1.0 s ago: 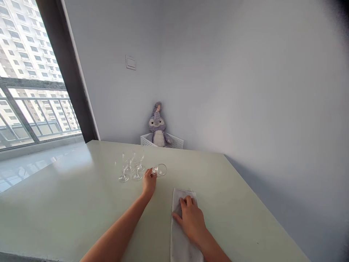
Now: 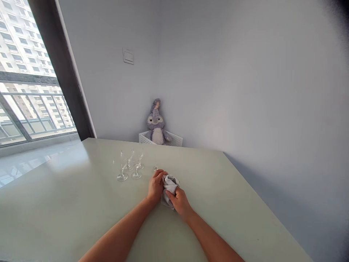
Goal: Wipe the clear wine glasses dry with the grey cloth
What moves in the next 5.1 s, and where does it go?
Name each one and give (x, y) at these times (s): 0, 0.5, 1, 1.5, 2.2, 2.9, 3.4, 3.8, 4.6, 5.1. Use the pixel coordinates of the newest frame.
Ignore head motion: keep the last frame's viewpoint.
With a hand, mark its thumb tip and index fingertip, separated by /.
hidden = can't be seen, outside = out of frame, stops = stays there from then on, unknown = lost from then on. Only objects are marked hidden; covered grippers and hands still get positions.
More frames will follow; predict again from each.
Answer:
grey cloth: (171, 189) (171, 196) (167, 195) (165, 198) (170, 196) (170, 196) (167, 197) (165, 200) (169, 196) (168, 198)
left hand: (162, 179)/(169, 175) (163, 173)/(166, 170) (165, 175)/(168, 169) (164, 175)/(167, 168) (169, 183)/(172, 176) (169, 181)/(171, 178) (165, 175)/(170, 176) (165, 176)/(167, 180) (166, 177)/(170, 174) (164, 175)/(168, 174)
right hand: (166, 192)/(166, 192) (177, 182)/(171, 183) (174, 186)/(171, 186) (170, 191)/(169, 192) (180, 181)/(173, 184) (187, 179)/(172, 184) (173, 187)/(171, 191) (167, 195)/(168, 195) (174, 186)/(171, 185) (172, 187)/(171, 189)

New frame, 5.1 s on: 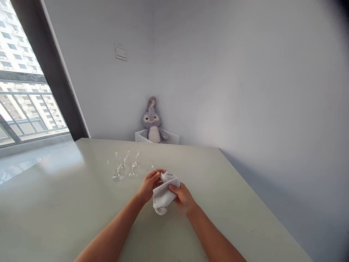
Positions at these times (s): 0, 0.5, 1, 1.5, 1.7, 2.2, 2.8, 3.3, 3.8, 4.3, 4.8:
grey cloth: (164, 195) (169, 179) (174, 184) (181, 178) (182, 174) (163, 192) (174, 200) (175, 201) (173, 200) (167, 199) (175, 182)
clear wine glass: (164, 175) (157, 174) (167, 178) (173, 176) (175, 178) (159, 164) (188, 162) (211, 159) stops
clear wine glass: (133, 166) (133, 166) (133, 166) (133, 166) (133, 166) (133, 166) (133, 166) (133, 166) (133, 166) (132, 167) (144, 166)
left hand: (160, 173)/(164, 171) (155, 170)/(157, 170) (164, 176)/(166, 175) (165, 179)/(168, 173) (170, 183)/(170, 187) (157, 173)/(157, 178) (173, 192)/(171, 173) (174, 194)/(175, 180) (144, 172)/(142, 171) (139, 169)/(127, 170) (145, 169)/(143, 166)
right hand: (169, 185)/(167, 186) (167, 193)/(166, 179) (179, 175)/(173, 173) (179, 179)/(181, 170) (185, 174)/(183, 166) (162, 192)/(160, 188) (182, 165)/(181, 165) (209, 161)/(208, 160) (211, 167)/(210, 164) (164, 202)/(168, 202) (182, 181)/(179, 181)

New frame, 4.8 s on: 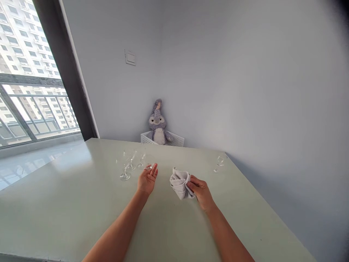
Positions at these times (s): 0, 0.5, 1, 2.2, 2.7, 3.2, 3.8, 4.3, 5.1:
grey cloth: (181, 184) (196, 189) (176, 192) (174, 192) (178, 191) (190, 175) (191, 179) (179, 181) (181, 184)
clear wine glass: (151, 167) (162, 163) (171, 180) (171, 178) (175, 180) (167, 169) (186, 186) (182, 176) (161, 171)
left hand: (151, 170)/(149, 166) (156, 168)/(158, 165) (175, 183)/(175, 175) (172, 180)/(174, 171) (170, 184)/(174, 179) (162, 176)/(163, 176) (178, 191)/(178, 191) (173, 190)/(178, 188) (161, 169)/(155, 163)
right hand: (188, 183)/(184, 183) (205, 174)/(203, 174) (177, 188)/(174, 190) (178, 187)/(174, 189) (182, 186)/(179, 189) (187, 183)/(185, 177) (195, 175)/(191, 179) (178, 184)/(175, 179) (180, 191)/(176, 189)

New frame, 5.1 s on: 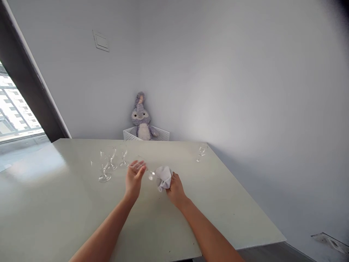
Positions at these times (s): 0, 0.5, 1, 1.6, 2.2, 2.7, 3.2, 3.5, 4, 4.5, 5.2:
grey cloth: (164, 178) (146, 208) (146, 208) (146, 208) (146, 208) (147, 201) (166, 182) (159, 180) (158, 189) (151, 195) (152, 193)
clear wine glass: (142, 169) (156, 176) (191, 157) (191, 154) stops
clear wine glass: (123, 158) (123, 158) (123, 158) (123, 158) (123, 158) (125, 158) (148, 164) (151, 167) (153, 173) (152, 177) (152, 177)
left hand: (143, 167)/(137, 161) (160, 183)/(153, 167) (160, 180)/(158, 170) (149, 173)/(148, 168) (130, 160)/(120, 160) (119, 159)/(124, 159) (143, 165)/(142, 164) (150, 169)/(148, 165) (154, 173)/(155, 168) (151, 170)/(156, 168) (150, 169)/(155, 167)
right hand: (164, 186)/(160, 184) (162, 182)/(161, 176) (189, 161)/(187, 162) (191, 161)/(192, 159) (150, 188)/(148, 190) (148, 196)/(147, 185) (172, 170)/(175, 168) (165, 175)/(162, 167) (158, 183)/(152, 178) (154, 189)/(152, 190) (155, 190)/(152, 191)

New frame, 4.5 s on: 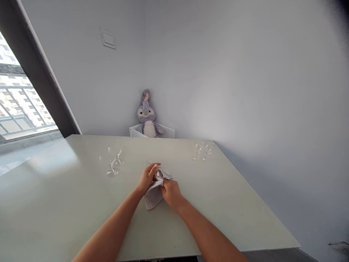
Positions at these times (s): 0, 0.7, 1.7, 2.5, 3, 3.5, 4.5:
grey cloth: (156, 191) (158, 189) (164, 181) (176, 172) (173, 167) (180, 172) (168, 175)
clear wine glass: (158, 173) (158, 174) (162, 168) (164, 164) (170, 173) (174, 173) (171, 164)
left hand: (157, 166)/(161, 165) (156, 166)/(161, 163) (158, 171)/(159, 164) (157, 170)/(156, 176) (163, 178)/(162, 182) (169, 179)/(169, 178) (166, 181)/(170, 167)
right hand: (160, 185)/(158, 186) (161, 186)/(158, 187) (169, 177)/(167, 180) (182, 169)/(176, 161) (164, 179)/(164, 168) (188, 162)/(180, 163) (168, 170)/(164, 171)

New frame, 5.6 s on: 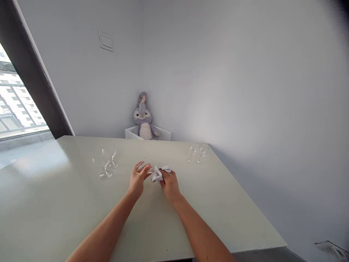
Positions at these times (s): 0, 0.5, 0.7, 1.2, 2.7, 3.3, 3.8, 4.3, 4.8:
grey cloth: (160, 174) (149, 190) (156, 192) (156, 192) (148, 189) (154, 187) (175, 183) (166, 189) (164, 192)
clear wine glass: (146, 169) (133, 160) (153, 172) (182, 159) (182, 154) stops
clear wine glass: (103, 167) (103, 167) (103, 167) (103, 167) (103, 167) (104, 165) (133, 161) (148, 171) (151, 173)
left hand: (148, 165)/(144, 161) (141, 163)/(129, 155) (158, 178)/(148, 163) (161, 177)/(159, 167) (109, 169)/(106, 166) (91, 168)/(102, 164) (125, 160)/(129, 162) (154, 171)/(153, 168) (155, 171)/(154, 168)
right hand: (162, 178)/(157, 170) (153, 189)/(149, 182) (161, 178)/(160, 170) (177, 163)/(176, 164) (151, 199)/(153, 181) (159, 190)/(161, 190) (183, 170)/(174, 175) (174, 173)/(170, 181) (166, 180)/(165, 175)

